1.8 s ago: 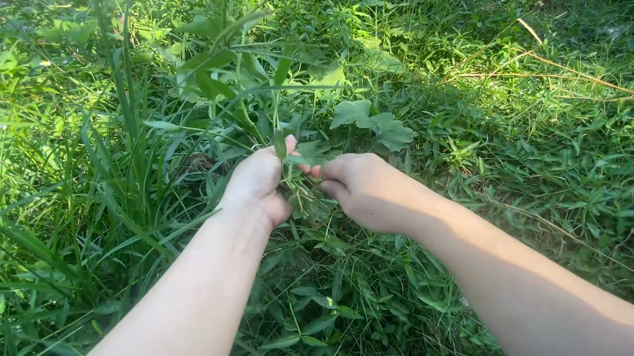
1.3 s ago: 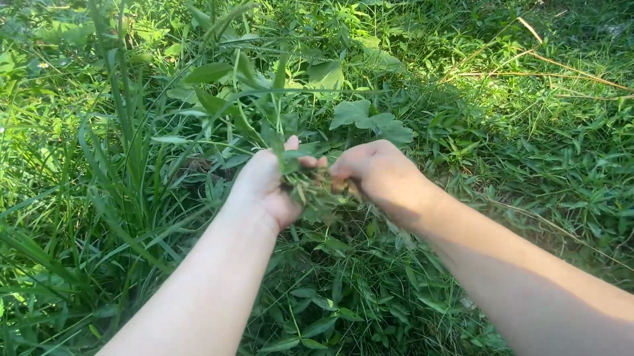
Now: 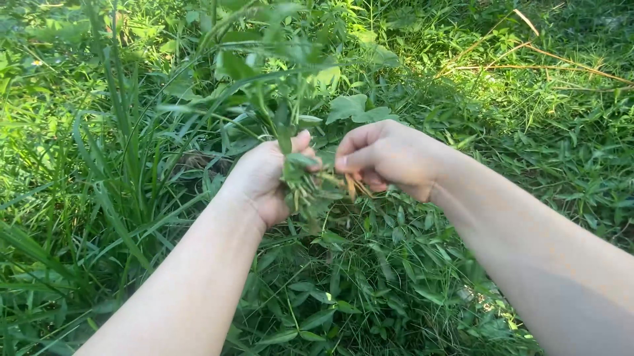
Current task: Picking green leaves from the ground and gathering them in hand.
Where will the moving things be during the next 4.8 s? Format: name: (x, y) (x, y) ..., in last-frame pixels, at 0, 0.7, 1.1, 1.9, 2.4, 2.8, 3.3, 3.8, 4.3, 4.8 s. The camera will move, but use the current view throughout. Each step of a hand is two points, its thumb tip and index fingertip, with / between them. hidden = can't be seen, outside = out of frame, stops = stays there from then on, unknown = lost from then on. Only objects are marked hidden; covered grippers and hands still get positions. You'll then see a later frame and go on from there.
bunch of green leafy stems: (275, 109) (270, 106) (251, 112) (272, 111) (265, 116) (240, 130) (214, 128) (212, 134) (172, 152) (167, 174)
left hand: (307, 134)/(306, 147) (299, 122)/(298, 142) (296, 129)/(298, 136) (306, 129)/(306, 147) (300, 132)/(306, 132) (265, 154)/(272, 147) (247, 156)/(251, 149) (248, 160)/(255, 153) (198, 172)/(203, 169) (184, 188)/(185, 191)
right hand: (339, 176)/(339, 181) (339, 174)/(341, 182) (336, 156)/(334, 161) (338, 169)/(341, 172) (345, 145)/(346, 156) (405, 103)/(406, 113) (308, 191)/(315, 197) (293, 198)/(299, 203) (383, 118)/(387, 121) (286, 234)/(279, 231)

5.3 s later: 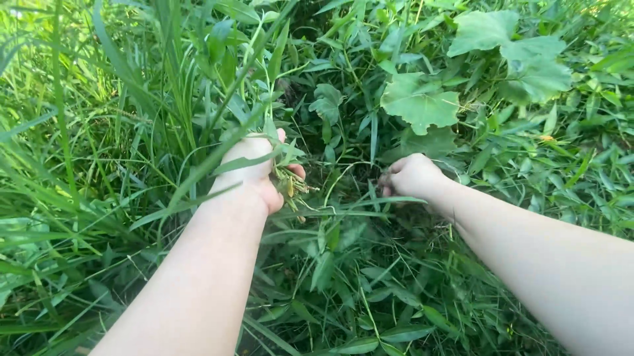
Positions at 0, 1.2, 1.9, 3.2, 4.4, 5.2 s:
bunch of green leafy stems: (253, 109) (352, 96) (234, 117) (297, 121) (390, 61) (348, 68)
left hand: (280, 129)/(280, 134) (388, 106)/(376, 124) (245, 143)/(247, 141) (317, 136)/(319, 147) (424, 103)/(419, 113) (372, 101)/(386, 104)
right hand: (380, 179)/(383, 191) (523, 67)/(508, 64) (366, 174)/(352, 173) (498, 129)/(490, 135) (496, 179)/(490, 189) (493, 129)/(488, 130)

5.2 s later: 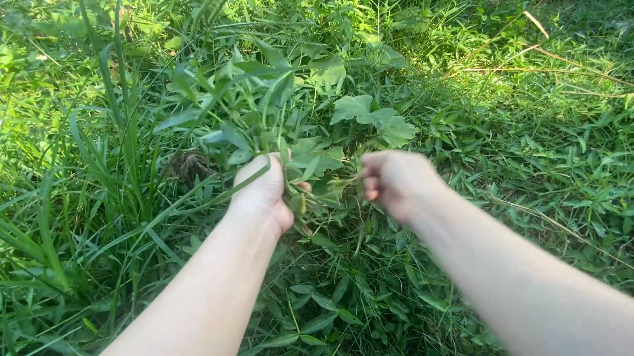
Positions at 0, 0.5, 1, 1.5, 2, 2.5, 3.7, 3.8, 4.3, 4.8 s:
bunch of green leafy stems: (260, 129) (224, 151) (228, 151) (236, 143) (265, 145) (200, 161) (137, 165) (142, 165) (144, 166) (194, 157)
left hand: (281, 149)/(291, 150) (245, 170)/(246, 171) (255, 173)/(258, 172) (258, 165)/(261, 166) (293, 163)/(290, 174) (224, 184)/(230, 186) (151, 183)/(148, 184) (156, 182)/(154, 183) (161, 182)/(159, 186) (208, 176)/(201, 178)
right hand: (365, 159)/(363, 160) (334, 189)/(327, 185) (340, 211)/(339, 205) (338, 279)/(338, 278) (390, 124)/(380, 137) (316, 183)/(313, 197) (251, 257)/(253, 266) (254, 264)/(258, 273) (239, 289)/(232, 282) (307, 188)/(313, 205)

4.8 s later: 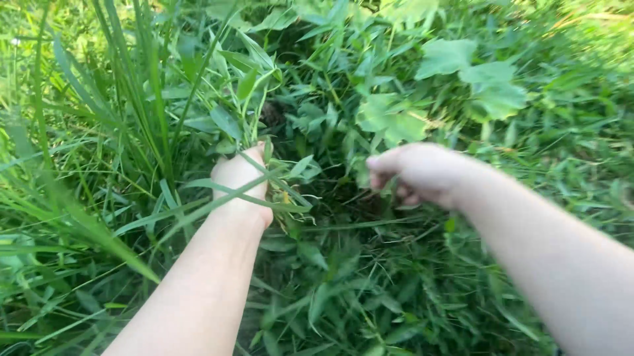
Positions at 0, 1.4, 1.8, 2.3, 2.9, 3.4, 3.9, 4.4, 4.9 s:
bunch of green leafy stems: (248, 119) (376, 80) (360, 64) (261, 119) (249, 127) (253, 129) (283, 111) (369, 80) (247, 111)
left hand: (263, 141)/(253, 143) (406, 110)/(406, 131) (387, 104)/(384, 116) (281, 139)/(280, 144) (263, 152)/(267, 163) (267, 156)/(269, 163) (303, 145)/(305, 154) (393, 82)/(392, 101) (264, 140)/(265, 142)
right hand: (372, 163)/(376, 183) (461, 211)/(463, 226) (441, 154)/(431, 157) (405, 161)/(391, 161) (339, 258)/(338, 258) (355, 234)/(344, 233) (449, 92)/(432, 91) (433, 114)/(426, 101) (427, 135)/(428, 149)

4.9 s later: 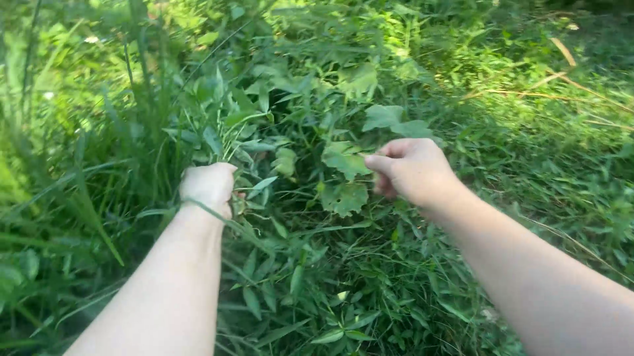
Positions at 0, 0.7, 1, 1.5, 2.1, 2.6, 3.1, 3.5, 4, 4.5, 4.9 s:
bunch of green leafy stems: (220, 138) (146, 147) (151, 145) (198, 143) (156, 131) (153, 139) (186, 136) (233, 137) (276, 103) (298, 106) (276, 97)
left hand: (235, 163)/(236, 165) (165, 166)/(169, 172) (171, 165)/(175, 172) (217, 162)/(221, 166) (175, 150)/(181, 152) (175, 151)/(178, 152) (202, 162)/(210, 161) (258, 149)/(268, 149) (313, 112)/(316, 123) (338, 139)/(347, 146) (318, 121)/(323, 125)
right hand: (366, 157)/(370, 168) (284, 227)/(283, 227) (284, 237)/(283, 234) (256, 150)/(256, 148) (282, 215)/(282, 209) (257, 215)/(259, 220) (316, 214)/(319, 217) (398, 130)/(392, 141) (412, 90)/(381, 96) (336, 168)/(328, 151) (334, 161)/(323, 132)

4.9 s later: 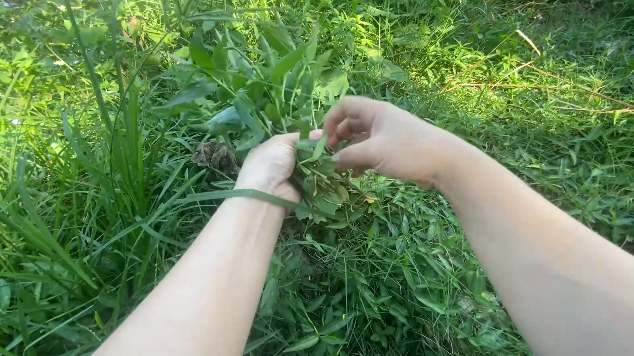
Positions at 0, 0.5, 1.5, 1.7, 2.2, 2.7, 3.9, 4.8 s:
bunch of green leafy stems: (279, 109) (278, 117) (277, 102) (282, 101) (270, 108) (266, 113) (275, 110) (270, 104)
left hand: (318, 130)/(323, 134) (314, 134)/(319, 137) (315, 127)/(320, 129) (322, 133)/(323, 136) (316, 134)/(305, 132) (304, 132)/(302, 131) (322, 137)/(324, 138) (318, 140)/(309, 133)
right hand: (338, 165)/(326, 139) (334, 145)/(336, 143) (339, 150)/(336, 152) (343, 153)/(346, 159) (364, 134)/(365, 132) (366, 119)/(366, 126) (345, 152)/(340, 155) (345, 132)/(345, 149)

